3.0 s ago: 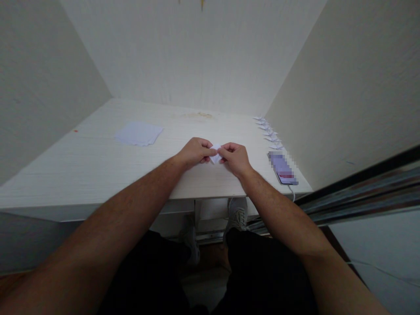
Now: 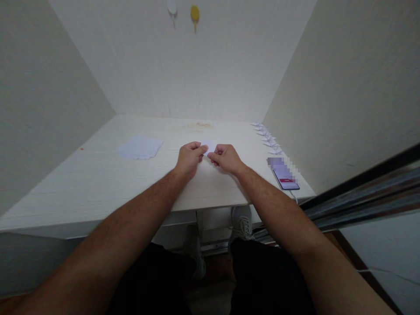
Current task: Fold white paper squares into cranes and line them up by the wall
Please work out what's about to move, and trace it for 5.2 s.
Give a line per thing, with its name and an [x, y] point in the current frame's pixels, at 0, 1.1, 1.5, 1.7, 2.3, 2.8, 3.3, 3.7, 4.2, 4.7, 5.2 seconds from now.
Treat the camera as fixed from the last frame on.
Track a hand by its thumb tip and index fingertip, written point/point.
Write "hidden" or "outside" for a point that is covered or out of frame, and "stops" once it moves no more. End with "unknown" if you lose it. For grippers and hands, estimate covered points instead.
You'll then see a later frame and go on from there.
small folded white paper: [209, 149] [210, 157] stops
right hand: [206, 156]/[214, 160] [213, 155]/[215, 157] [215, 155]/[212, 153] [217, 155]/[211, 154] [216, 156]/[212, 154] [216, 156]/[210, 153] [217, 157]/[209, 158] [216, 160]/[209, 160] [216, 158]/[208, 159] [220, 156]/[214, 156] [220, 157]/[214, 158]

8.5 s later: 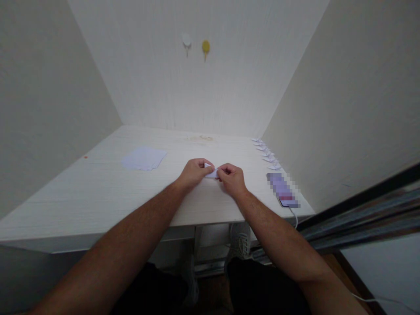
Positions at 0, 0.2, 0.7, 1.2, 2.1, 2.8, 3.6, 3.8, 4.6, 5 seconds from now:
right hand: [218, 171]/[217, 174] [217, 171]/[217, 174] [217, 170]/[218, 173] [217, 170]/[217, 173] [217, 169]/[218, 173] [216, 169]/[218, 174] [216, 170]/[217, 173] [217, 171]/[217, 173] [220, 169]/[222, 172] [219, 168]/[218, 163]

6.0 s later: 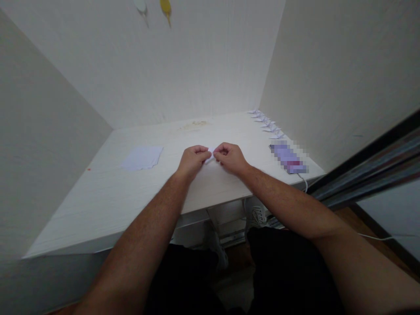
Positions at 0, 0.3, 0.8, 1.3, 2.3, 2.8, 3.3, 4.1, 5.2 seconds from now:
small folded white paper: [211, 156] [212, 157] [211, 153] [211, 153] [211, 153] [211, 153] [212, 152] [209, 151] [201, 147]
left hand: [213, 155]/[208, 153] [216, 157]/[209, 154] [214, 154]/[210, 152] [214, 155]/[210, 154] [215, 154]/[212, 154] [215, 156]/[212, 155] [216, 154]/[213, 155] [213, 151]/[207, 152] [206, 146]/[202, 148]

